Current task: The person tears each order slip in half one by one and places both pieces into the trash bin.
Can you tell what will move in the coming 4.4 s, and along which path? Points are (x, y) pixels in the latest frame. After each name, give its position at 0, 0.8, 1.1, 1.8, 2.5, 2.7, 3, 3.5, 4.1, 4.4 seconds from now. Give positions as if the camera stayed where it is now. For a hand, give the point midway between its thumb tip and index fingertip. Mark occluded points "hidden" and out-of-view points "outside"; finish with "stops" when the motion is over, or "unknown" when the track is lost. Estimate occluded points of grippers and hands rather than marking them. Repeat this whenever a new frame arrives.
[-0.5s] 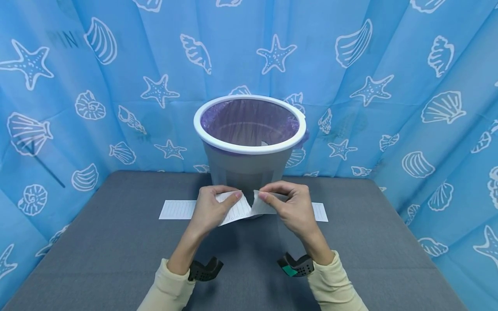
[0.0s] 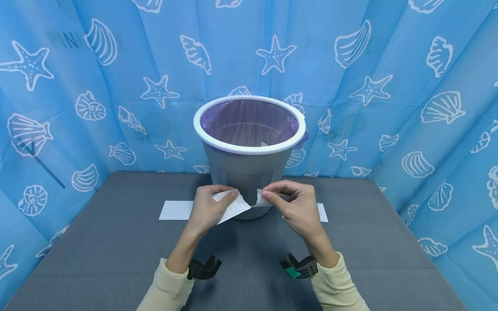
white lined order slip: (236, 206) (226, 204) (203, 192) (155, 127) (205, 81) (221, 80) (234, 87) hidden hidden hidden
white half of an order slip: hidden (279, 204) (302, 190) (352, 128) (308, 84) (295, 86) (280, 90) (262, 117) hidden hidden
left hand: (243, 192) (235, 188) (211, 174) (163, 108) (216, 60) (232, 60) (245, 67) (249, 77) (225, 84) (208, 90)
right hand: (268, 193) (279, 188) (302, 174) (352, 111) (304, 66) (290, 68) (275, 72) (267, 77) (293, 84) (314, 90)

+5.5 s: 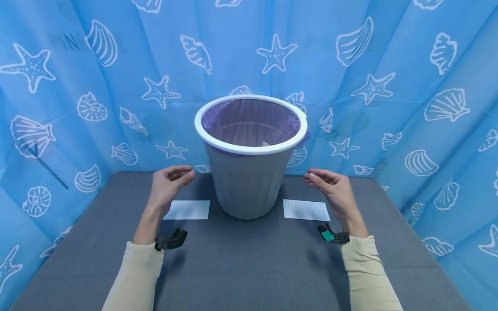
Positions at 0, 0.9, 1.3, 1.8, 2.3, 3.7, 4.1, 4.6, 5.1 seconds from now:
white lined order slip: (187, 210) (187, 210) (187, 210) (188, 211) (199, 225) (231, 242) (237, 240) (248, 216) (254, 207)
left hand: (198, 170) (192, 188) (183, 194) (183, 207) (197, 218) (233, 240) (240, 231) (249, 208) (255, 195)
right hand: (313, 173) (303, 184) (300, 187) (290, 197) (270, 212) (246, 240) (251, 232) (260, 209) (264, 196)

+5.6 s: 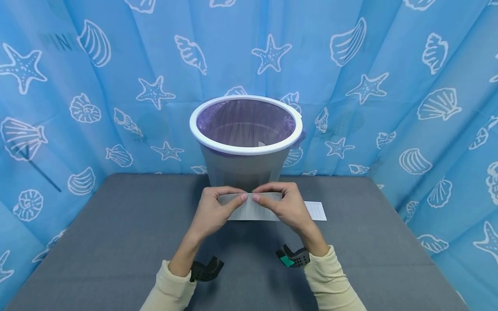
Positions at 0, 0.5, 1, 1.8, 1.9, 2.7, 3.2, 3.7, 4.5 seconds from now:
white lined order slip: (250, 207) (249, 210) (247, 211) (245, 210) (245, 210) (240, 208) (229, 204) (226, 206) (181, 181)
white half of an order slip: hidden hidden hidden hidden hidden hidden hidden (266, 209) (316, 184)
left hand: (253, 196) (252, 196) (251, 195) (248, 194) (248, 194) (243, 191) (236, 186) (239, 188) (193, 162)
right hand: (258, 197) (257, 197) (256, 197) (255, 197) (255, 197) (257, 196) (261, 194) (265, 194) (313, 167)

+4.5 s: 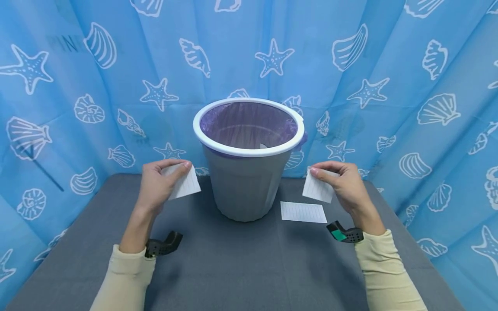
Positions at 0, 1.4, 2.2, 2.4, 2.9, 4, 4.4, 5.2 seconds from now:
white lined order slip: (184, 182) (213, 87) (232, 91) (234, 91) hidden hidden hidden hidden
white half of an order slip: (317, 187) (301, 92) (268, 101) (264, 105) hidden hidden hidden hidden
left hand: (196, 163) (228, 68) (252, 71) (254, 71) (251, 77) (189, 117) (190, 150) (193, 182)
right hand: (314, 169) (294, 75) (269, 84) (268, 85) (271, 88) (323, 127) (314, 166) (312, 187)

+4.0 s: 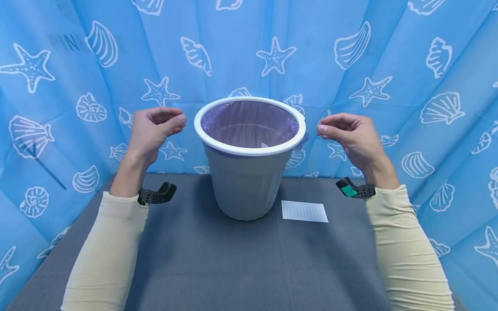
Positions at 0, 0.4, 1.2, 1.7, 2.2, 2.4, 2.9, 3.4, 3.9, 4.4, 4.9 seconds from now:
white lined order slip: (304, 212) (304, 212) (304, 212) (304, 212) (304, 211) (303, 213) (295, 219) (294, 219) (293, 223) (286, 232) (266, 241)
left hand: (190, 116) (191, 149) (194, 181) (212, 189) (225, 199) (229, 205) (239, 217) (239, 216) (239, 216) (243, 221) (247, 228)
right hand: (324, 127) (316, 165) (314, 187) (323, 196) (318, 210) (317, 213) (308, 218) (307, 217) (307, 216) (298, 223) (279, 230)

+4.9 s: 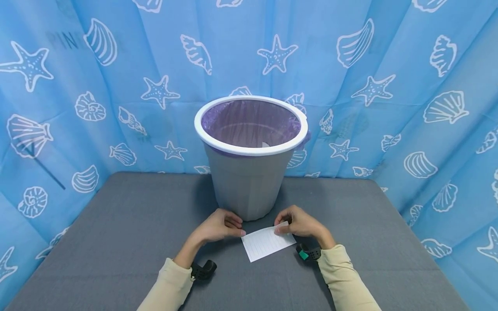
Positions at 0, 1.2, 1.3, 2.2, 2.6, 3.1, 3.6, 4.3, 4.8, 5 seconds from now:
white lined order slip: (268, 242) (253, 229) (253, 227) (251, 221) (250, 220) (249, 220) (247, 219) (234, 213) (228, 214) (227, 214)
left hand: (248, 229) (251, 219) (252, 216) (252, 210) (252, 209) (251, 208) (250, 206) (240, 200) (234, 197) (234, 199)
right hand: (281, 231) (263, 218) (264, 215) (258, 210) (258, 209) (258, 208) (258, 207) (268, 201) (272, 199) (274, 200)

